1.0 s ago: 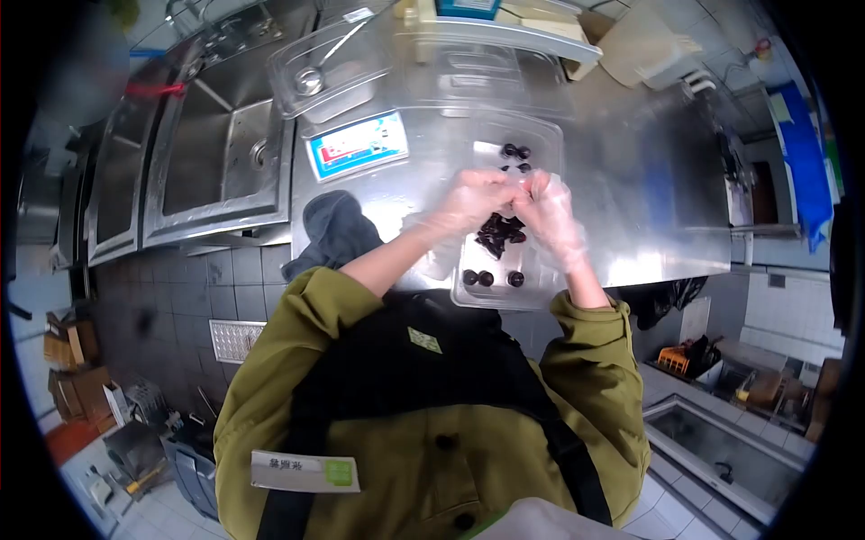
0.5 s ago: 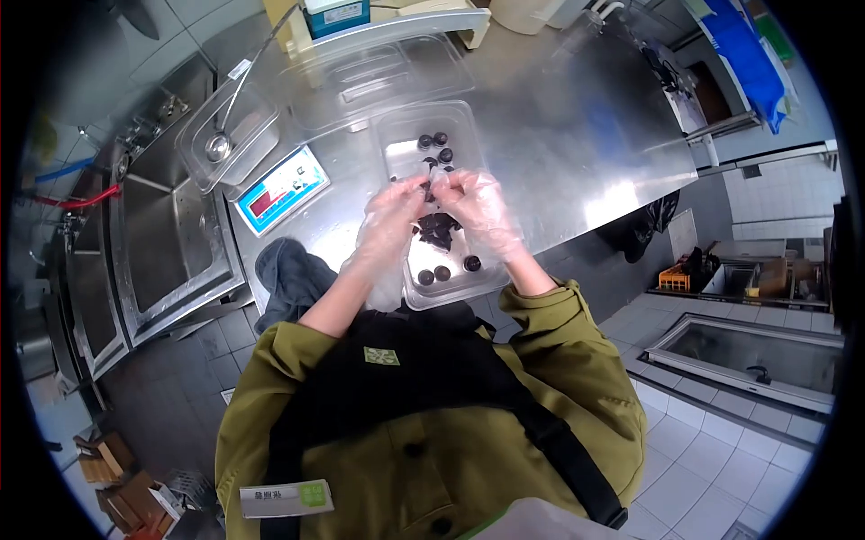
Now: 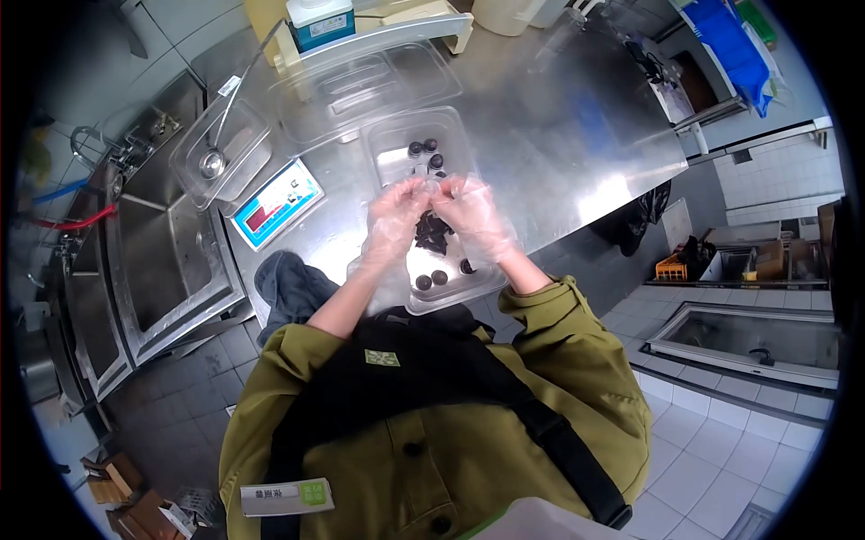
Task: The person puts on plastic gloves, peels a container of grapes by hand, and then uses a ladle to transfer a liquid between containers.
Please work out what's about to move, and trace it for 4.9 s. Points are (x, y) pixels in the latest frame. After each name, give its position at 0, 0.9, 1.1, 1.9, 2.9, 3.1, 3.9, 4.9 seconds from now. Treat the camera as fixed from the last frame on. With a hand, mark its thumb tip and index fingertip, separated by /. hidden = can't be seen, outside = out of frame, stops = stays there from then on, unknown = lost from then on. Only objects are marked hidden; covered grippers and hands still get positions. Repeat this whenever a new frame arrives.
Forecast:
dark purple grape: (439, 174) (439, 174) (439, 174) (439, 174) (439, 174) (439, 174) (439, 174) (382, 168)
left hand: (426, 194)/(425, 183) (422, 194)/(427, 188) (421, 194)/(427, 187) (420, 195)/(423, 184) (424, 202)/(432, 190) (430, 202)/(437, 190) (433, 223)/(440, 177) (365, 178)/(367, 165)
right hand: (434, 195)/(437, 195) (444, 196)/(444, 196) (445, 200)/(444, 196) (436, 200)/(438, 198) (445, 201)/(445, 195) (444, 204)/(442, 199) (446, 227)/(441, 217) (409, 175)/(417, 169)

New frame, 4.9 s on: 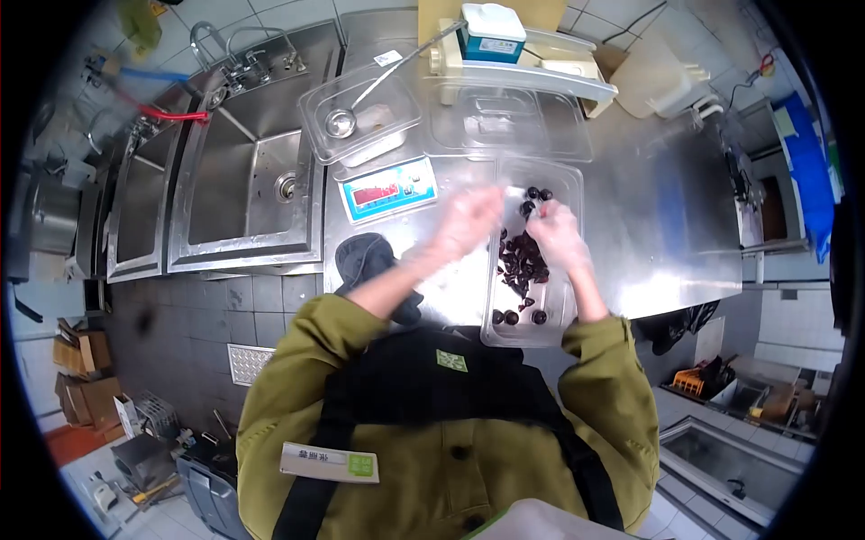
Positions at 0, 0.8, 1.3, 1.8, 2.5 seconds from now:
dark purple grape: (535, 213) (558, 230) (576, 243) (588, 243) (589, 256)
left hand: (501, 208)/(504, 197) (542, 238)/(549, 231) (541, 239)/(543, 224) (553, 236)/(551, 234) (547, 238)/(554, 235)
right hand: (533, 221)/(538, 217) (553, 229)/(556, 235) (552, 238)/(547, 232) (558, 236)/(561, 237) (561, 255)/(561, 253)

